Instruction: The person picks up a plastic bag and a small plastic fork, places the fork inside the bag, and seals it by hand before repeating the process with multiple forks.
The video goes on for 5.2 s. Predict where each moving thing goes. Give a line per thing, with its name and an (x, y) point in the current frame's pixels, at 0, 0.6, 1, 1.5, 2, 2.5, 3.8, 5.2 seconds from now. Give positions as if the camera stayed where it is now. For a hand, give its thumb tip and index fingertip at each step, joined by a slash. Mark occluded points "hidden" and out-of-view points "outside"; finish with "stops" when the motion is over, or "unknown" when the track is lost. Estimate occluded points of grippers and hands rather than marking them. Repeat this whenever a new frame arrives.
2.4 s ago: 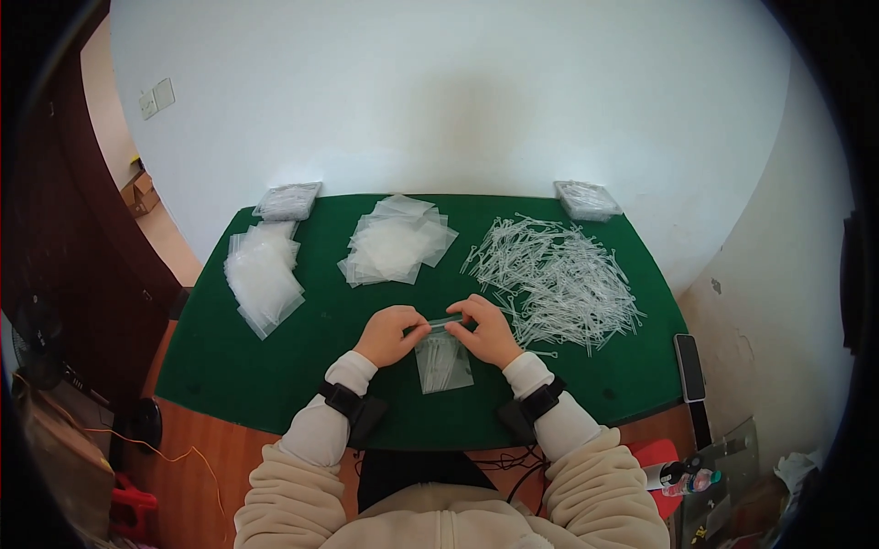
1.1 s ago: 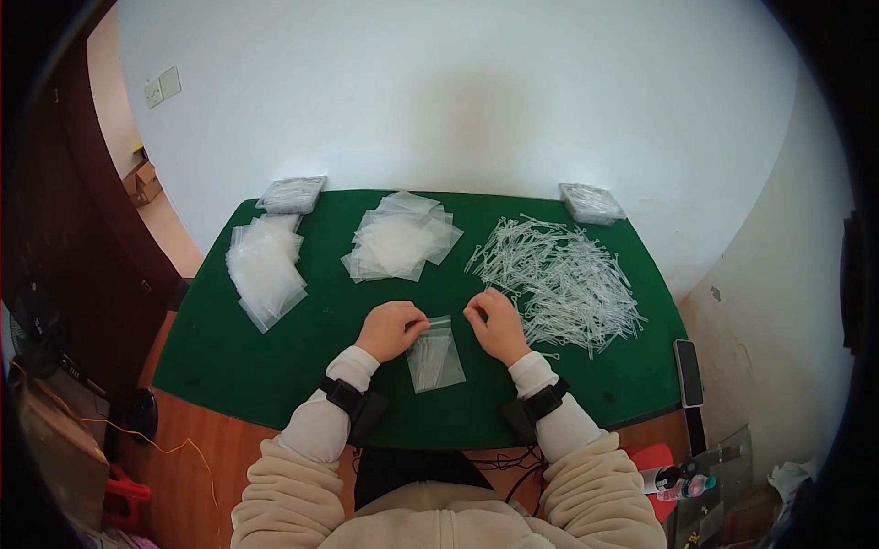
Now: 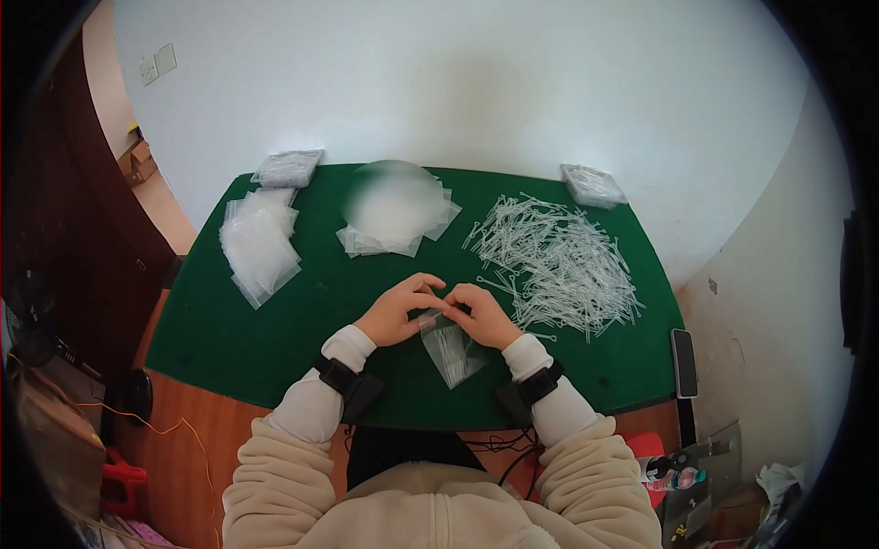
clear zip bag of small forks: (452, 349) (451, 342) (439, 322) (413, 296) (286, 271) (272, 273) (268, 281) (268, 281)
left hand: (430, 323)/(443, 313) (434, 317)/(436, 314) (425, 300)/(422, 301) (391, 282)/(388, 286) (279, 277)/(264, 280) (263, 285)/(246, 292) (354, 458)/(356, 465) (320, 437)/(324, 444)
right hand: (448, 313)/(448, 308) (458, 292)/(457, 291) (447, 308)/(444, 313) (460, 289)/(461, 290) (455, 295)/(458, 295) (451, 297)/(455, 296) (450, 295)/(454, 294) (457, 295)/(461, 289)

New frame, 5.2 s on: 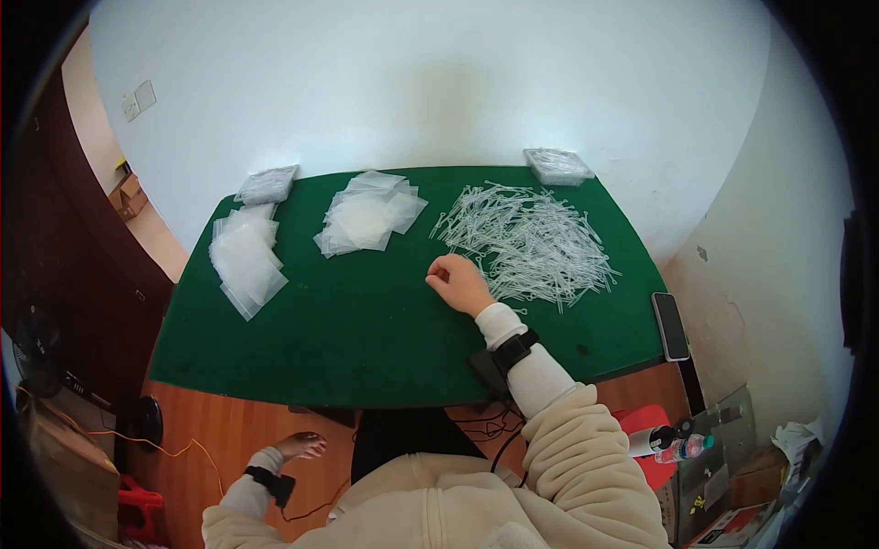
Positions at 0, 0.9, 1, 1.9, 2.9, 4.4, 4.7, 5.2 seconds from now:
left hand: (318, 438)/(324, 445) (386, 315)/(413, 306) (403, 273)/(421, 272) (407, 255)/(419, 252) (397, 262)/(411, 261) (417, 275)/(430, 286) stops
right hand: (429, 283)/(433, 278) (479, 258)/(481, 253) (472, 255)/(474, 254) (415, 286)/(415, 286) (453, 265)/(455, 263) (428, 275)/(425, 266) stops

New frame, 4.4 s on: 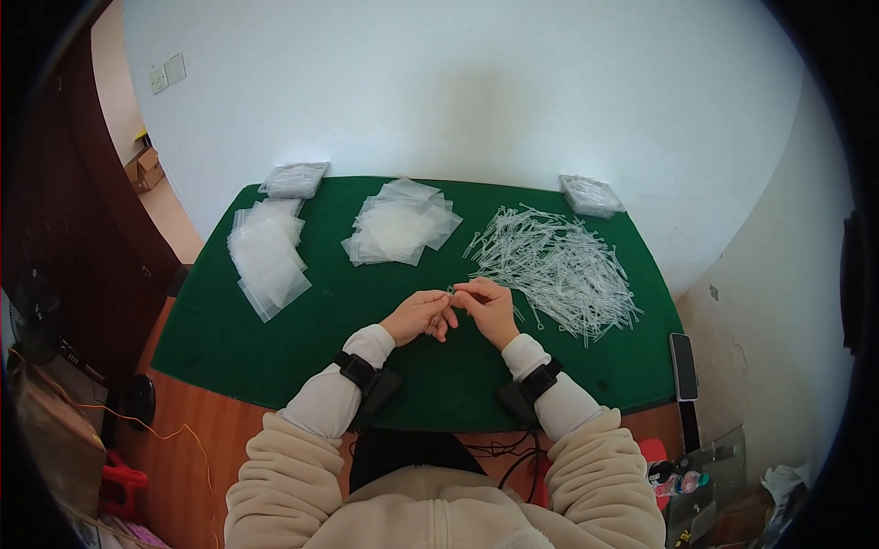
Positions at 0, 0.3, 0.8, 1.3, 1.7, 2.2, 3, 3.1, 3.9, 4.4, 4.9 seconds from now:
bunch of small clear plastic forks: (444, 301) (444, 302) (445, 300) (423, 281) (424, 282) (427, 284) (437, 291) (437, 291) (436, 287) (418, 283) (411, 280)
left hand: (448, 296)/(459, 307) (450, 301)/(459, 313) (449, 301)/(456, 313) (426, 274)/(440, 278) (426, 274)/(438, 278) (431, 279)/(442, 287) (436, 282)/(452, 289) (436, 282)/(452, 289) (433, 281)/(449, 284) (420, 272)/(429, 282) (412, 270)/(425, 278)
right hand: (459, 296)/(457, 287) (457, 295)/(456, 288) (457, 297)/(456, 286) (484, 294)/(489, 282) (487, 293)/(490, 292) (474, 289)/(471, 265) (447, 316)/(448, 311) (447, 316)/(448, 311) (441, 319)/(445, 312) (464, 297)/(468, 288) (493, 295)/(496, 297)

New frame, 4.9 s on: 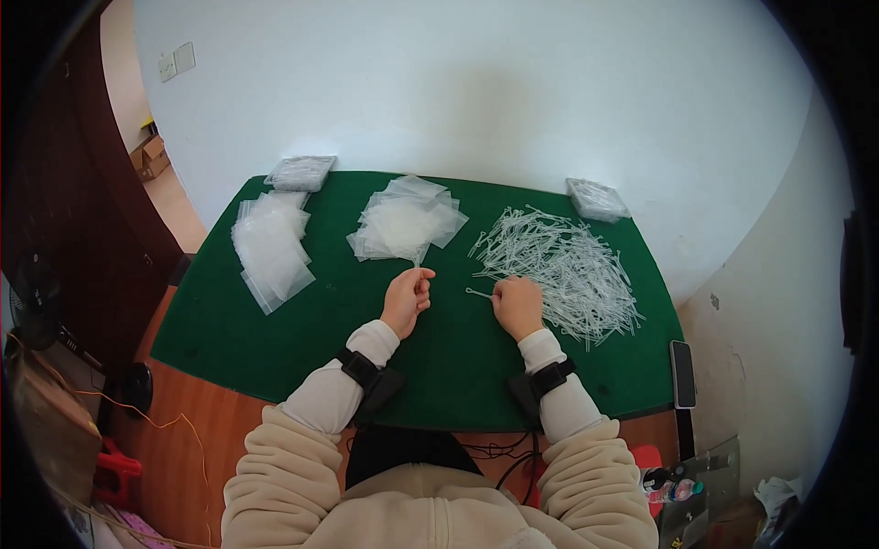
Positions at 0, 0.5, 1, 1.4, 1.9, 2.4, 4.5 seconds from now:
bunch of small clear plastic forks: (416, 277) (416, 274) (397, 259) (431, 278) (449, 299) (454, 298) (426, 276)
left hand: (417, 267)/(430, 275) (421, 267)/(434, 272) (402, 257)/(416, 261) (429, 274)/(440, 285) (454, 298)/(462, 312) (457, 301)/(467, 313) (432, 275)/(441, 280)
right hand: (496, 295)/(499, 298) (478, 286)/(481, 277) (461, 312)/(459, 294) (455, 319)/(454, 313) (467, 295)/(467, 285) (471, 291)/(471, 279) (491, 282)/(485, 278)

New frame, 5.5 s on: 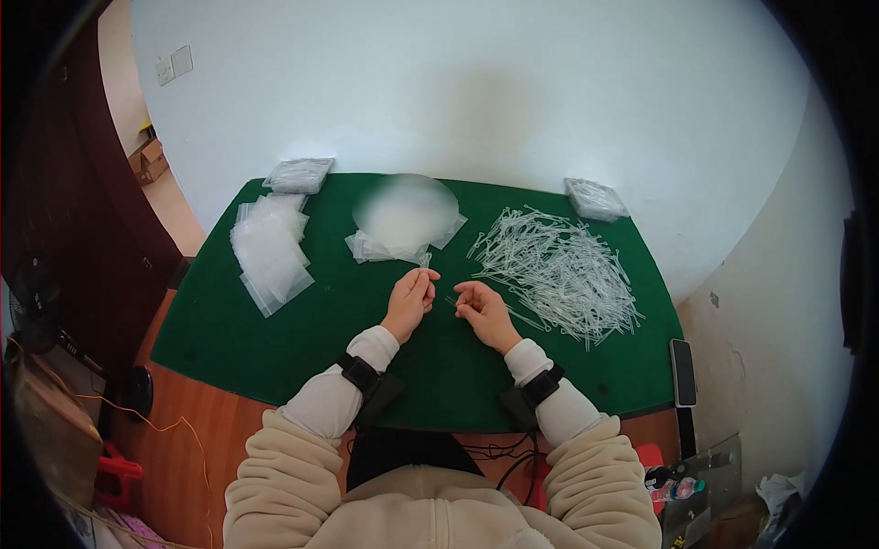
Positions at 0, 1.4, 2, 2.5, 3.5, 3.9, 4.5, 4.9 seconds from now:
bunch of small clear plastic forks: (422, 274) (453, 298) (452, 300) (449, 291) (436, 285) (436, 284) (453, 296) (455, 302)
left hand: (427, 273)/(438, 278) (456, 302)/(465, 311) (458, 307)/(461, 319) (451, 294)/(459, 303) (437, 283)/(444, 294) (437, 285)/(447, 293) (453, 301)/(461, 311) (458, 307)/(468, 315)
right hand: (461, 309)/(456, 291) (467, 296)/(471, 277) (460, 300)/(461, 290) (481, 287)/(485, 277) (463, 301)/(465, 274) (466, 297)/(461, 287) (474, 289)/(470, 281) (469, 293)/(468, 285)

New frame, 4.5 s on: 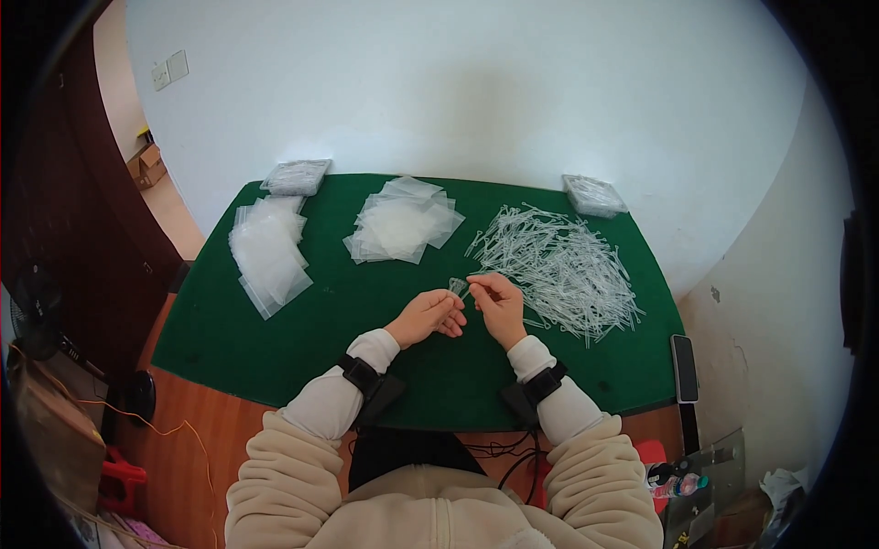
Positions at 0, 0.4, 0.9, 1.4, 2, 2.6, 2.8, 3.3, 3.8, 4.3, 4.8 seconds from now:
bunch of small clear plastic forks: (452, 295) (454, 301) (450, 303) (450, 305) (446, 299) (432, 282) (432, 282) (429, 279) (434, 281) (453, 298) (455, 302)
left hand: (452, 299)/(461, 309) (457, 306)/(467, 314) (458, 314)/(459, 317) (456, 314)/(458, 317) (455, 308)/(459, 309) (438, 283)/(448, 292) (438, 281)/(447, 291) (434, 279)/(443, 288) (435, 281)/(446, 291) (455, 302)/(463, 314) (461, 313)/(467, 319)
right hand: (472, 287)/(469, 280) (468, 291)/(467, 283) (457, 305)/(456, 300) (456, 307)/(456, 302) (473, 293)/(473, 286) (505, 292)/(507, 287) (507, 291)/(510, 290) (488, 278)/(484, 273) (476, 286)/(472, 285) (472, 290)/(470, 284) (469, 295)/(467, 288)

